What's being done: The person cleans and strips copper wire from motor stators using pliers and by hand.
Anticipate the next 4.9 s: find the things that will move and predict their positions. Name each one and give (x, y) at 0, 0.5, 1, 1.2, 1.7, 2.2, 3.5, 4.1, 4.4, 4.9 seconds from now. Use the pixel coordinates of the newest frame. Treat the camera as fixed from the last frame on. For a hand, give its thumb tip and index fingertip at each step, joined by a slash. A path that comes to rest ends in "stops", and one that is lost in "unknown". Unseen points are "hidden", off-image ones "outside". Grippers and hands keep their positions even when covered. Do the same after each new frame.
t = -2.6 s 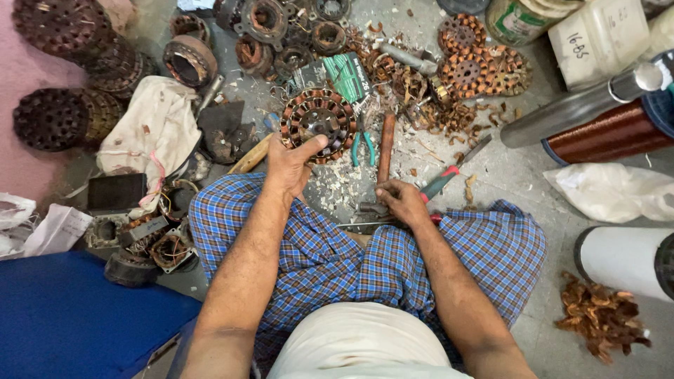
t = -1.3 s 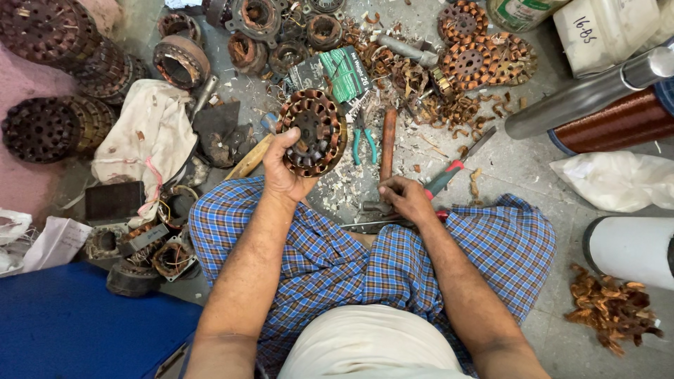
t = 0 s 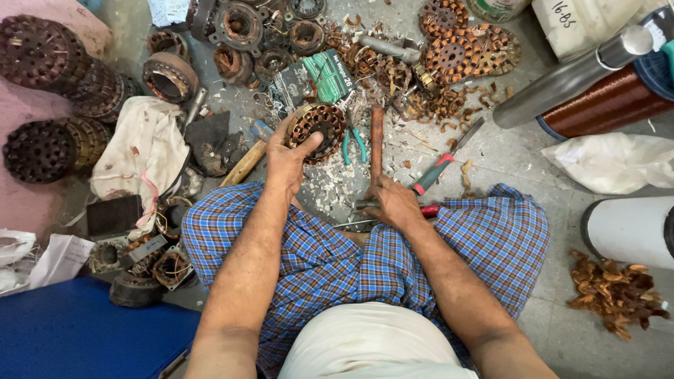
copper-wound stator with dark hub: (317, 133) (347, 161) (347, 18) outside outside stops
blackened round stator: (39, 152) (39, 152) (39, 152) (39, 152) (39, 152) (23, 133) (368, 101) outside stops
copper-wound stator with yellow rim: hidden hidden hidden hidden hidden hidden (30, 144) (30, 144) (30, 144) (52, 129)
left hand: (320, 138)/(302, 111) (342, 135)/(340, 133) (319, 99)/(314, 98) (316, 100)/(312, 97) (310, 97)/(307, 92) (35, 119)/outside (301, 105)/(301, 101) (298, 90)/(296, 82) (155, 117)/(133, 112) (101, 123)/(5, 132)
right hand: (364, 219)/(367, 198) (370, 161)/(364, 155) (354, 2)/(360, 11) outside (348, 58)/(347, 56) (377, 193)/(375, 188) (371, 93)/(368, 96) (350, 39)/(350, 39) (405, 147)/(403, 146) (399, 171)/(396, 169)

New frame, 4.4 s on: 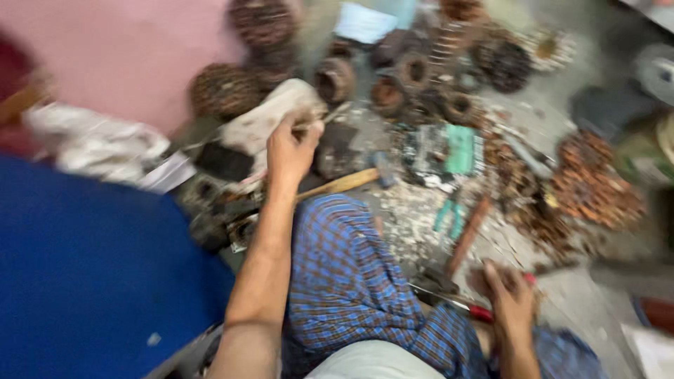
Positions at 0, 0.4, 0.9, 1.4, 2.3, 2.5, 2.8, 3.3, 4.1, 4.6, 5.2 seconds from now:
copper-wound stator with yellow rim: (222, 91) (229, 90) (258, 100) (278, 111) (436, 203) (437, 208) (455, 215) (443, 224) (432, 222) (439, 228) (433, 230)
hammer with reddish-brown handle: (464, 240) (464, 240) (464, 240) (464, 240) (484, 248) stops
red-handled screwdriver: (455, 302) (455, 302) (455, 302) (455, 302) (455, 302) (455, 302) (455, 302) (487, 287) (475, 296) stops
dark metal pliers: (426, 301) (426, 301) (426, 301) (426, 301) (426, 301) (426, 301) (426, 301) (426, 301) (441, 295) (447, 265) (437, 264)
left hand: (318, 130)/(302, 116) (257, 104)/(195, 74) (285, 116)/(239, 92) (298, 121)/(267, 107) (426, 202)/(416, 178) (428, 208)/(414, 183) (443, 220)/(444, 193) (429, 232)/(436, 210) (420, 230)/(423, 208) (421, 236)/(433, 215) (418, 237)/(432, 221)
right hand: (489, 268)/(486, 265) (463, 283)/(460, 278) (460, 279)/(457, 277) (460, 280)/(456, 276) (457, 289)/(472, 281) (420, 299)/(435, 286) (416, 311)/(429, 293) (494, 305)/(503, 287) (431, 303)/(447, 308) (431, 276)/(440, 281) (422, 273)/(433, 267)

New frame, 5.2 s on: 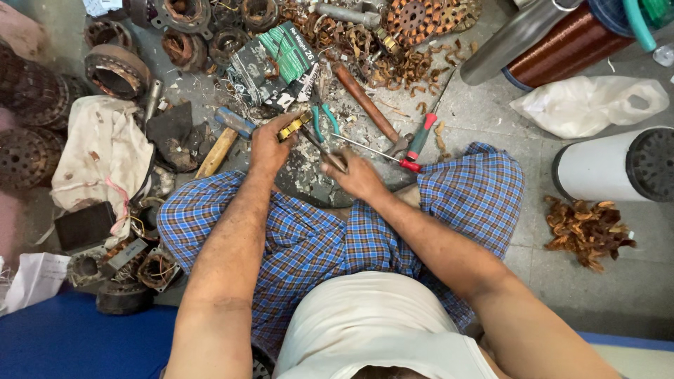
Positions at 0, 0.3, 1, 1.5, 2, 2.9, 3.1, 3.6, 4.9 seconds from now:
copper-wound stator with yellow rim: (292, 127) (293, 128) (289, 119) (289, 112) (291, 113) (302, 118) (295, 117) (294, 111) (296, 112)
dark metal pliers: (324, 152) (323, 153) (322, 135) (320, 129) (323, 136) (325, 141) (325, 138) (329, 137) (328, 128)
left hand: (299, 139)/(300, 115) (301, 139)/(299, 114) (293, 131)/(285, 109) (291, 127)/(282, 105) (293, 129)/(284, 105) (295, 133)/(296, 110) (295, 133)/(290, 106) (293, 130)/(285, 106) (292, 128)/(286, 106)
right hand: (321, 168)/(334, 154) (314, 176)/(330, 162) (316, 149)/(337, 151) (317, 144)/(335, 139) (330, 155)/(343, 153) (316, 160)/(335, 155) (319, 152)/(336, 147) (331, 150)/(347, 156) (327, 144)/(341, 147)

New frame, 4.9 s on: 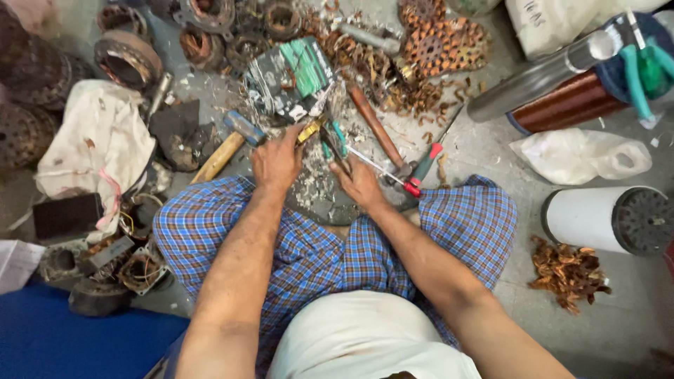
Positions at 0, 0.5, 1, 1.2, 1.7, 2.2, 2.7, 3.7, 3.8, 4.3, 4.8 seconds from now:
dark metal pliers: (336, 151) (342, 155) (338, 158) (336, 160) (331, 160) (341, 157) (344, 155) (337, 165) (339, 158) (338, 155) (337, 160)
right hand: (332, 166)/(344, 170) (342, 172)/(347, 177) (340, 176)/(346, 177) (337, 175)/(340, 170) (325, 176)/(339, 174) (336, 172)/(345, 174) (343, 173)/(357, 183) (335, 174)/(344, 174) (334, 172)/(344, 169) (336, 169)/(348, 176) (340, 180)/(350, 180)

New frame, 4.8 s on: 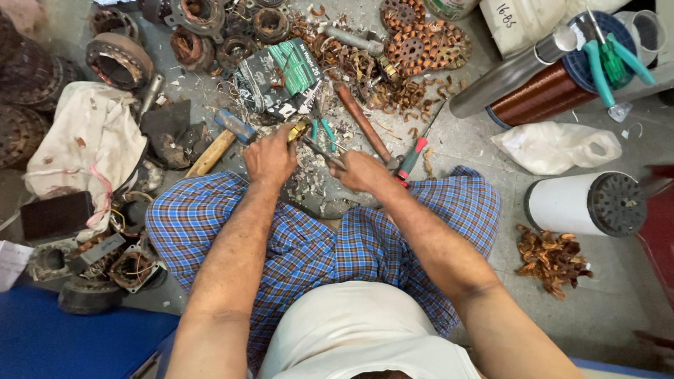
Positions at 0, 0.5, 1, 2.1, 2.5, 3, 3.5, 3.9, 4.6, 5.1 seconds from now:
copper-wound stator with yellow rim: (298, 130) (303, 135) (302, 144) (300, 130) (301, 133) (299, 132) stops
right hand: (329, 173)/(339, 174) (326, 168)/(332, 167) (324, 170)/(335, 168) (332, 171)/(343, 174) (324, 171)/(330, 169) (319, 166)/(336, 159) (331, 163)/(341, 171) (328, 169)/(337, 175) (313, 178)/(330, 178) (325, 165)/(333, 173)

